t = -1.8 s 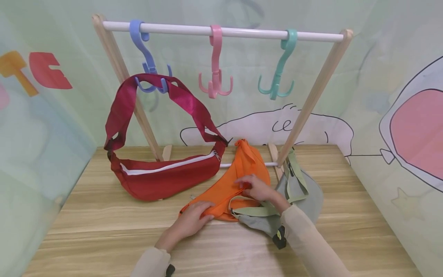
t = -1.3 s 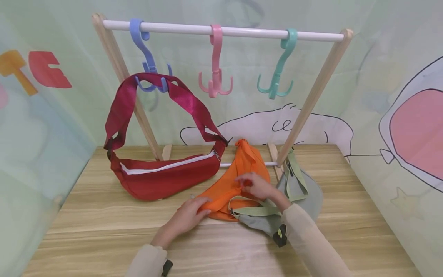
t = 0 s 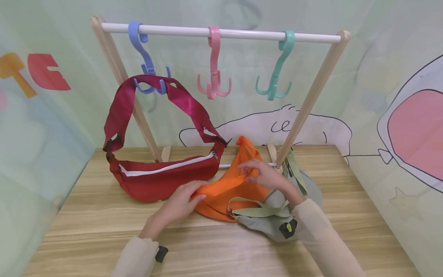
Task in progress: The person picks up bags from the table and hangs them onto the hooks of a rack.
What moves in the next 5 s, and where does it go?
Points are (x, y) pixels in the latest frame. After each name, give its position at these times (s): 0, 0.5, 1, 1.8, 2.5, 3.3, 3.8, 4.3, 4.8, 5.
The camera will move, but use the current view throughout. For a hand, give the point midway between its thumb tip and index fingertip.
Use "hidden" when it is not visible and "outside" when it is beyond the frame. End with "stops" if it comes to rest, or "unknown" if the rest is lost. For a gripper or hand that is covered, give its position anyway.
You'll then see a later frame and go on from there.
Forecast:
left hand: (200, 190) (199, 186) (196, 182) (195, 176) (198, 174) (197, 168) (194, 166) (191, 163) (187, 160) (187, 160)
right hand: (233, 174) (233, 171) (232, 171) (230, 170) (230, 170) (233, 164) (236, 161) (236, 155) stops

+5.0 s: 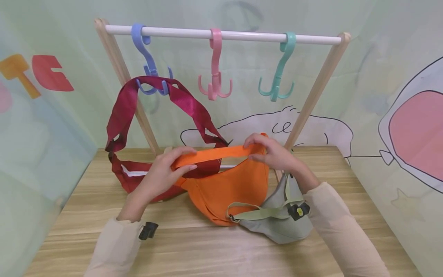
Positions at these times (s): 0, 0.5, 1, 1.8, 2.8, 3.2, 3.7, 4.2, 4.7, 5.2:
orange crossbody bag: (228, 192) (228, 192) (227, 192) (226, 192) (224, 191) (222, 189) (218, 185) (216, 178) (216, 174) (214, 169)
left hand: (188, 160) (188, 160) (188, 159) (188, 152) (188, 139) (188, 134) (187, 127) (189, 118) (190, 107) (190, 99)
right hand: (239, 154) (239, 153) (240, 149) (241, 142) (240, 130) (239, 124) (237, 118) (238, 108) (238, 98) (238, 93)

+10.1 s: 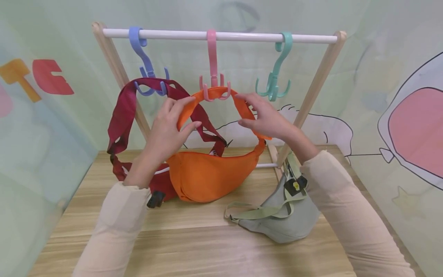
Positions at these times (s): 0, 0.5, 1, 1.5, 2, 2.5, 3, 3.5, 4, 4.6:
left hand: (190, 112) (192, 114) (190, 115) (189, 115) (190, 115) (194, 115) (201, 116) (208, 120) (214, 127) (218, 137)
right hand: (228, 110) (227, 113) (230, 114) (235, 115) (238, 117) (244, 119) (248, 122) (250, 125) (252, 130) (254, 137)

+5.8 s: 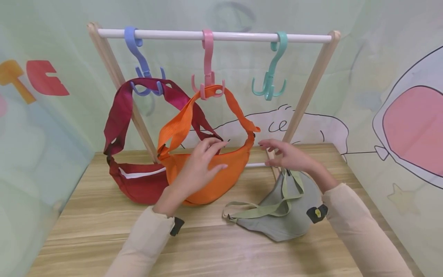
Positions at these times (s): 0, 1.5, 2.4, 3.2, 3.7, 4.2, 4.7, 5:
left hand: (220, 155) (234, 186) (245, 203) (250, 209) stops
right hand: (253, 154) (267, 182) (271, 196) (272, 202) (272, 205) stops

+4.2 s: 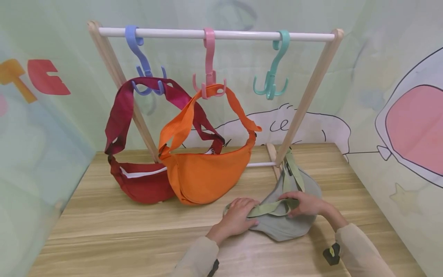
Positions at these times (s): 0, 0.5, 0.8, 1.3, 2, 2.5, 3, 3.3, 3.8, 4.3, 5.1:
gray bag with light green strap: (287, 212) (288, 212) (287, 212) (287, 213) (287, 212) (286, 213) (286, 212) (285, 212) (284, 212) (282, 210) (280, 207)
left hand: (250, 210) (250, 211) (250, 211) (250, 211) (249, 208) (248, 206) (246, 204) (245, 203) (244, 199) (241, 193) (240, 186)
right hand: (273, 206) (274, 207) (275, 207) (275, 206) (276, 206) (278, 205) (278, 205) (279, 205) (280, 201) (281, 196) (280, 190)

